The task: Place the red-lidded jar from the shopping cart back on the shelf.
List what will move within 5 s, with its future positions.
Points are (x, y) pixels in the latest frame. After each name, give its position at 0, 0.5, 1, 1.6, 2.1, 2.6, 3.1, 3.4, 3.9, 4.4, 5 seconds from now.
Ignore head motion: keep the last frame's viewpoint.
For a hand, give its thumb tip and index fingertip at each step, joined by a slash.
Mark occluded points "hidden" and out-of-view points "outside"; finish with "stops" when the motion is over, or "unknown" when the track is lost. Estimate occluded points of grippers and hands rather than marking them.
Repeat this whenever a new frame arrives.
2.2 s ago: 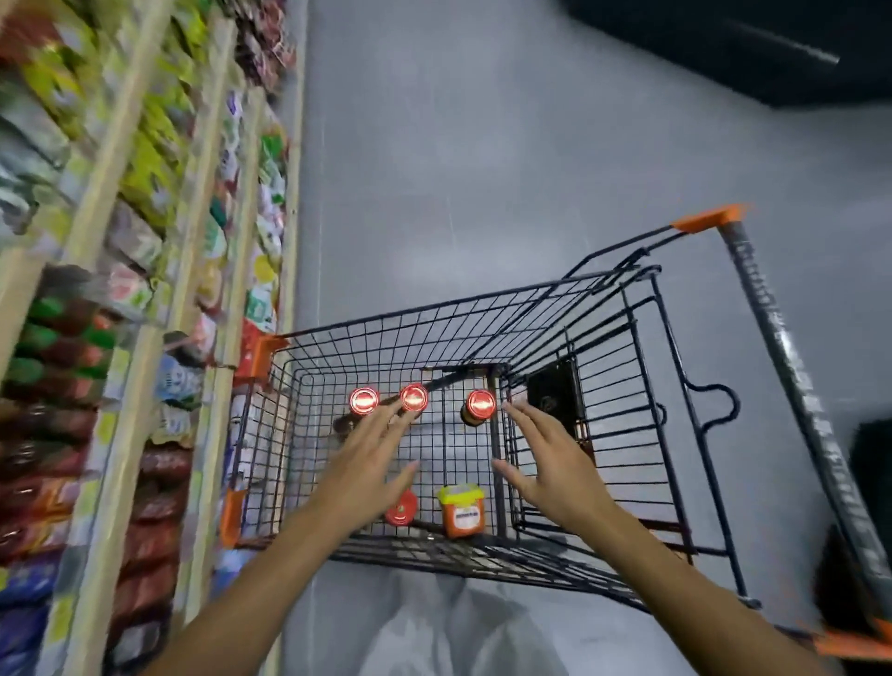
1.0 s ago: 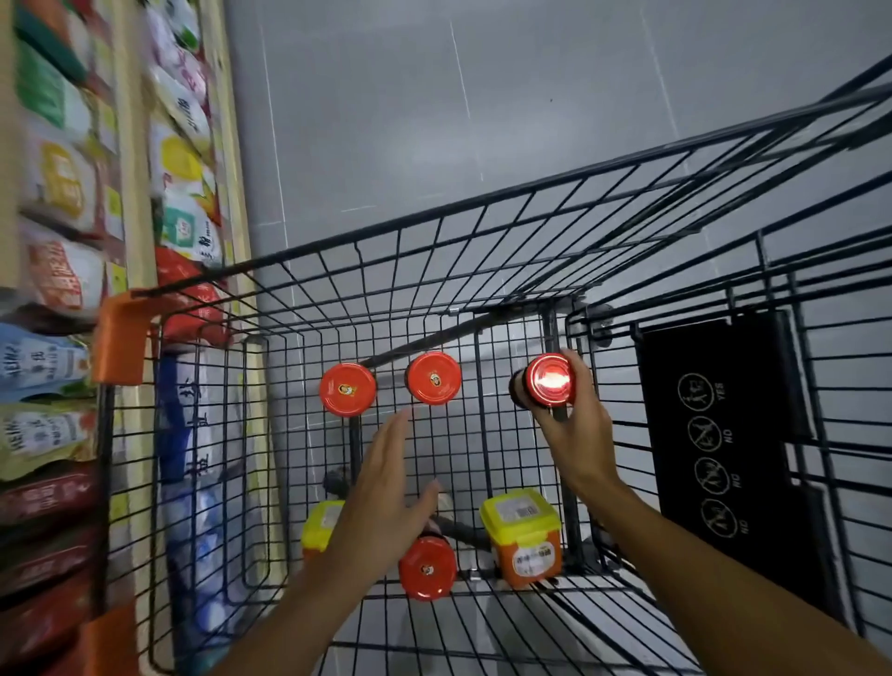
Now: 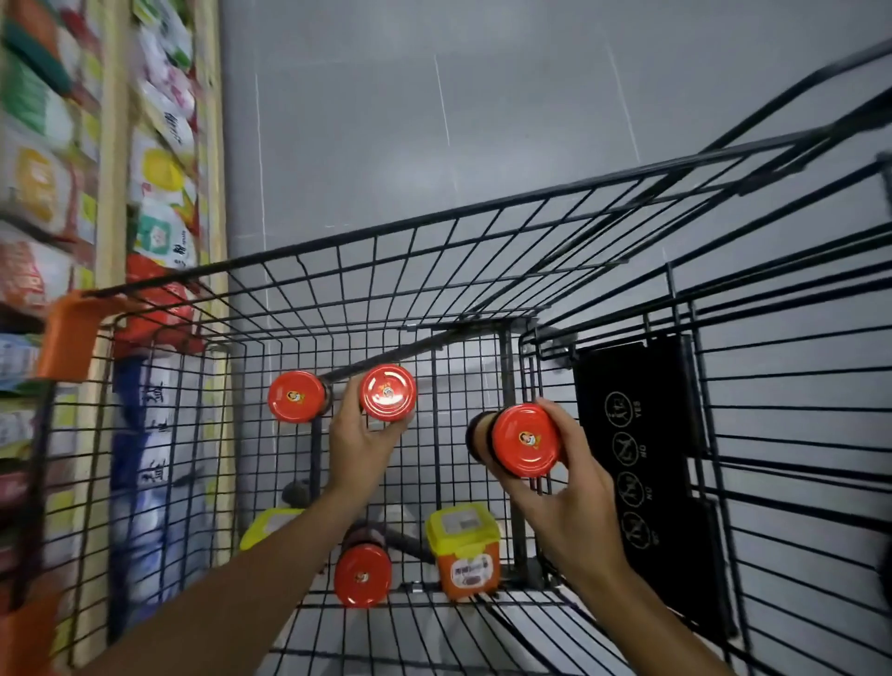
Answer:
red-lidded chili sauce jar: (513, 439) (846, 567) hidden hidden hidden hidden hidden hidden hidden hidden hidden
red-lidded chili sauce jar: (387, 394) (223, 485) hidden hidden hidden hidden hidden hidden hidden hidden hidden
left hand: (417, 415)/(383, 378) (376, 660)/(238, 424) unknown
right hand: (487, 484)/(532, 407) outside unknown

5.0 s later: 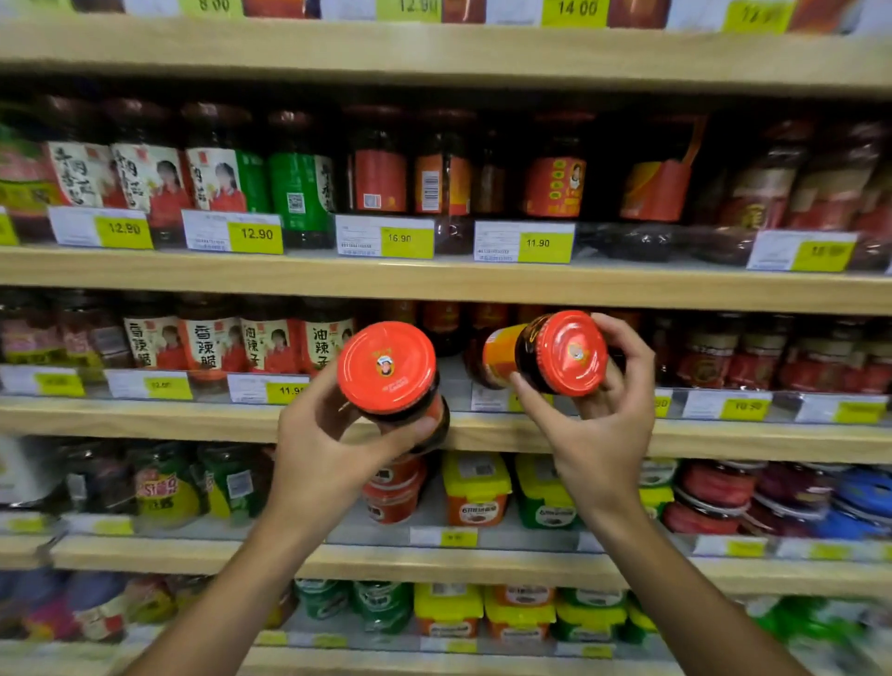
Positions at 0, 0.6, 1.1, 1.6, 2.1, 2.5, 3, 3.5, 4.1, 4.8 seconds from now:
red-lidded chili sauce jar: (541, 354) (499, 345) (487, 348) (488, 342) (488, 342) (488, 342) (488, 342) (488, 342) (488, 342) hidden
red-lidded chili sauce jar: (396, 386) (363, 382) (363, 367) (388, 347) (401, 339) (402, 339) (409, 341) (409, 337) (409, 337) hidden
left hand: (428, 434)/(393, 363) (396, 430)/(356, 355) (399, 409)/(363, 348) (417, 380)/(379, 325) (430, 368)/(394, 318) (427, 349)/(398, 312) (420, 332)/(398, 315) (434, 420)/(436, 362) (770, 609)/(746, 516) unknown
right hand: (519, 385)/(591, 324) (473, 366)/(524, 311) (473, 319)/(506, 337) (485, 359)/(532, 320) (517, 376)/(566, 315) (520, 377)/(562, 317) (512, 377)/(544, 321) (551, 417)/(572, 350) outside/(888, 552) unknown

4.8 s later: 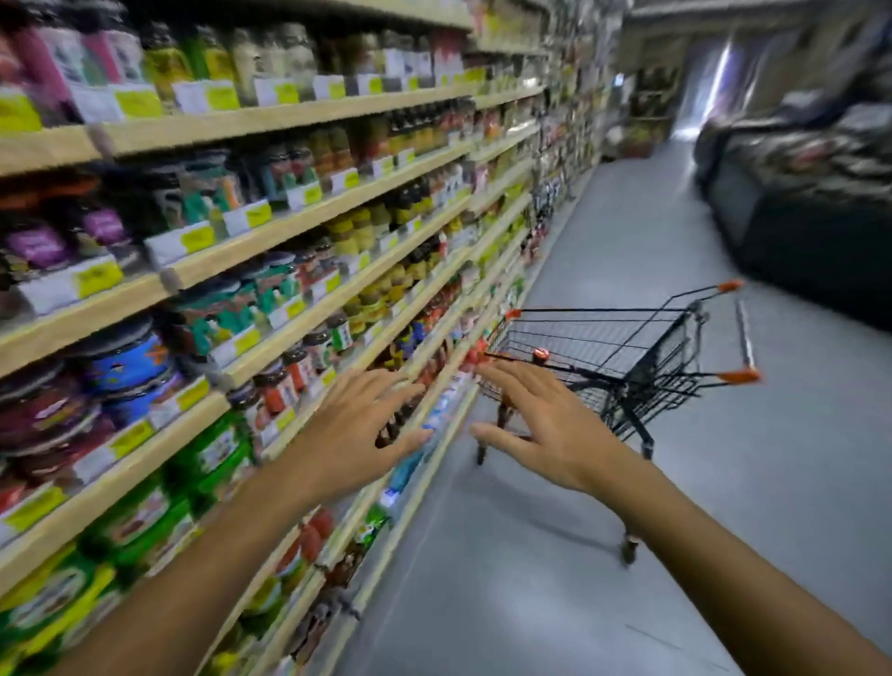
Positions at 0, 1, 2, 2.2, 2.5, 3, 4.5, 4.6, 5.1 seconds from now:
red-lidded chili sauce jar: (544, 400) (544, 400) (544, 400) (544, 400) (544, 400) (543, 401) (576, 369) (577, 367) (588, 311)
red-lidded chili sauce jar: (539, 360) (539, 360) (539, 360) (539, 360) (539, 360) (539, 360) (541, 361) (541, 360) (548, 292)
left hand: (430, 426)/(424, 381) (511, 301)/(519, 287) (543, 298)/(543, 299) (539, 312)/(542, 309) (539, 333)/(543, 326) (535, 358)/(537, 350) (541, 367)/(547, 351) (542, 366)/(545, 352) (555, 297)/(548, 280)
right hand: (476, 424)/(480, 363) (550, 307)/(570, 284) (568, 302)/(578, 293) (562, 318)/(571, 312) (559, 345)/(564, 337) (553, 399)/(547, 385) (568, 363)/(579, 353) (568, 362)/(579, 352) (577, 309)/(591, 292)

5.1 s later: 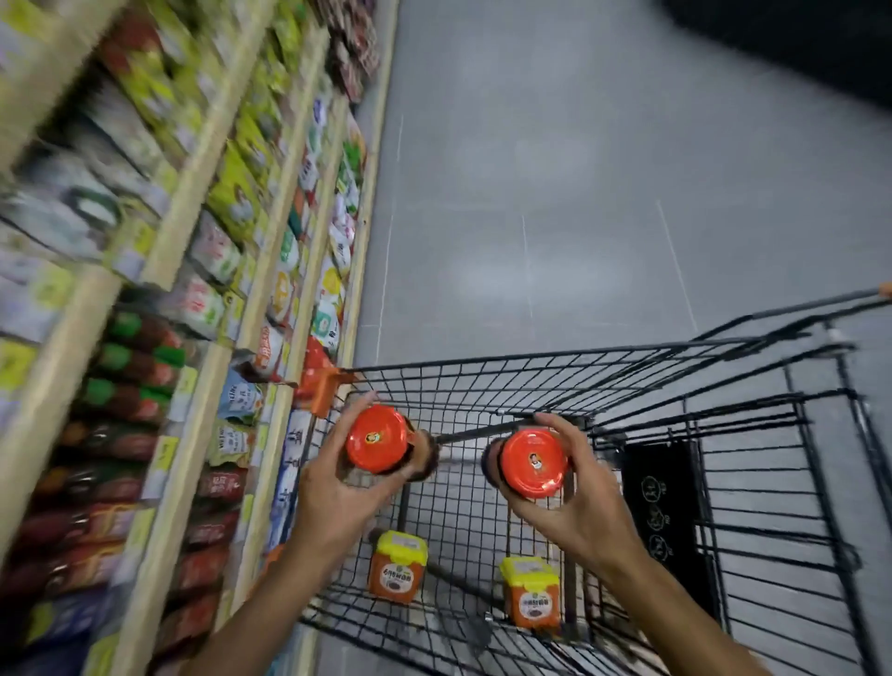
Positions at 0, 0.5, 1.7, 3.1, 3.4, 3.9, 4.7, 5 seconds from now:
red-lidded chili sauce jar: (527, 463) (479, 483) hidden hidden hidden hidden hidden hidden
red-lidded chili sauce jar: (389, 443) outside hidden hidden hidden hidden hidden hidden
left hand: (415, 476)/(374, 396) outside unknown
right hand: (499, 506)/(531, 419) (399, 602)/(462, 318) unknown

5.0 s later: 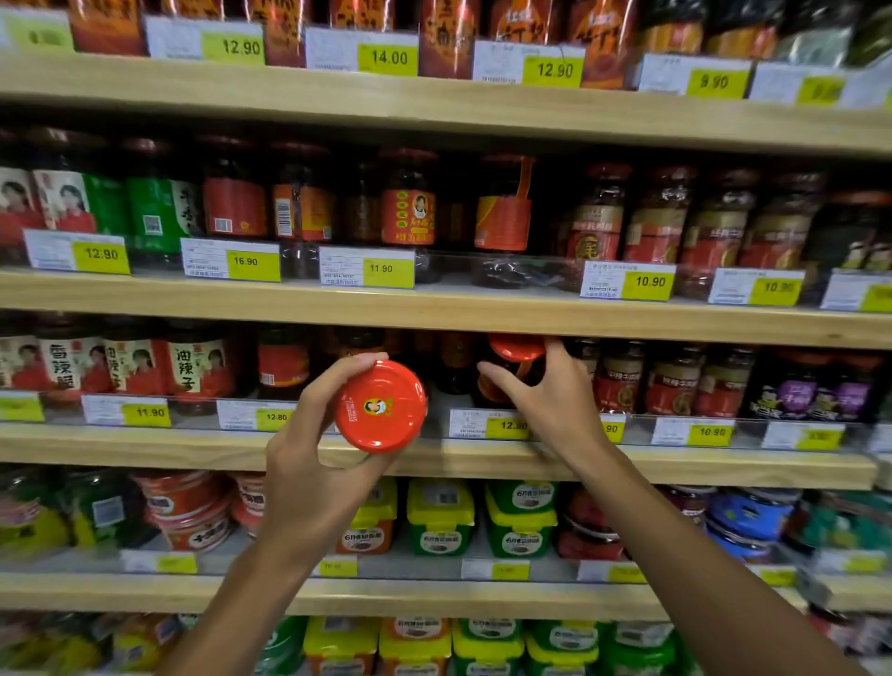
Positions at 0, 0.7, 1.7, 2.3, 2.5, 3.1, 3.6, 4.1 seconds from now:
red-lidded chili sauce jar: (381, 406) (416, 387) (428, 369) (439, 371) (439, 371) hidden hidden hidden
left hand: (412, 445)/(365, 355) (442, 415)/(401, 341) (457, 352)/(415, 342) (459, 453)/(444, 390) (525, 548)/(528, 475) outside outside outside
right hand: (483, 366)/(515, 350) (477, 385)/(518, 356) (527, 424)/(555, 351) (551, 462)/(563, 391) (608, 536)/(616, 459) outside unknown

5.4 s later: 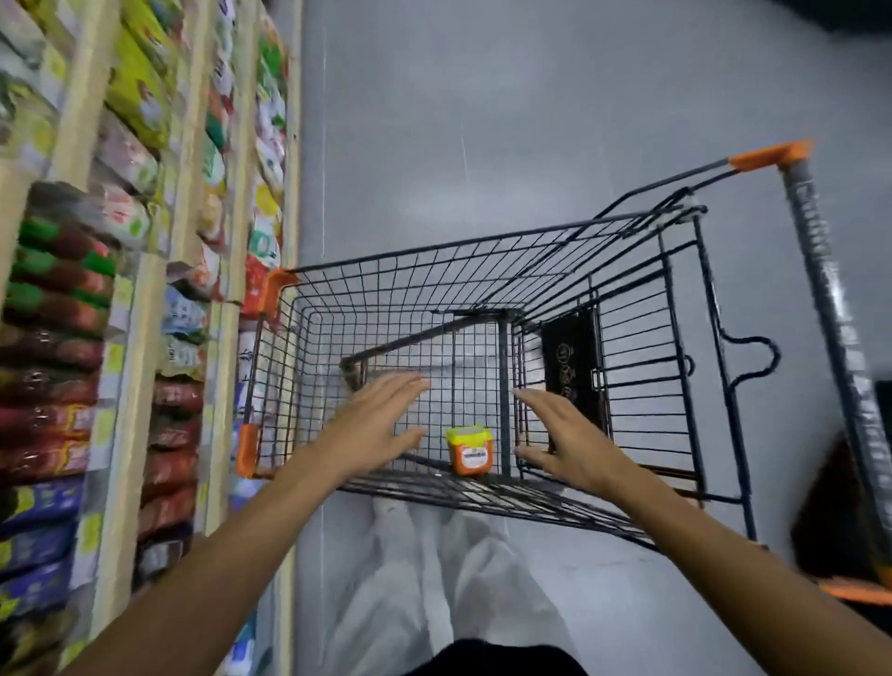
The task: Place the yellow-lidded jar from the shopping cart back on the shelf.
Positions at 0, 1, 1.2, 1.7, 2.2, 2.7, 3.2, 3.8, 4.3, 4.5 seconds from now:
orange tub with yellow lid: (470, 450) (470, 450) (468, 451) (459, 444) (430, 416) (415, 421) (417, 393) (450, 192) outside hidden
orange tub with yellow lid: (359, 437) (359, 437) (359, 437) (358, 444) (361, 450) (364, 450) (352, 395) (226, 174) outside hidden
left hand: (425, 428)/(426, 376) (422, 432)/(427, 396) (395, 427)/(399, 389) (323, 459)/(353, 402) (343, 464)/(380, 415) (351, 465)/(376, 419) (341, 421)/(351, 361) (210, 271)/(118, 44) unknown
right hand: (514, 447)/(516, 387) (482, 473)/(471, 422) (479, 482)/(470, 429) (471, 477)/(461, 421) (439, 448)/(437, 393) (421, 449)/(421, 398) (422, 426)/(424, 362) (452, 297)/(494, 106) unknown

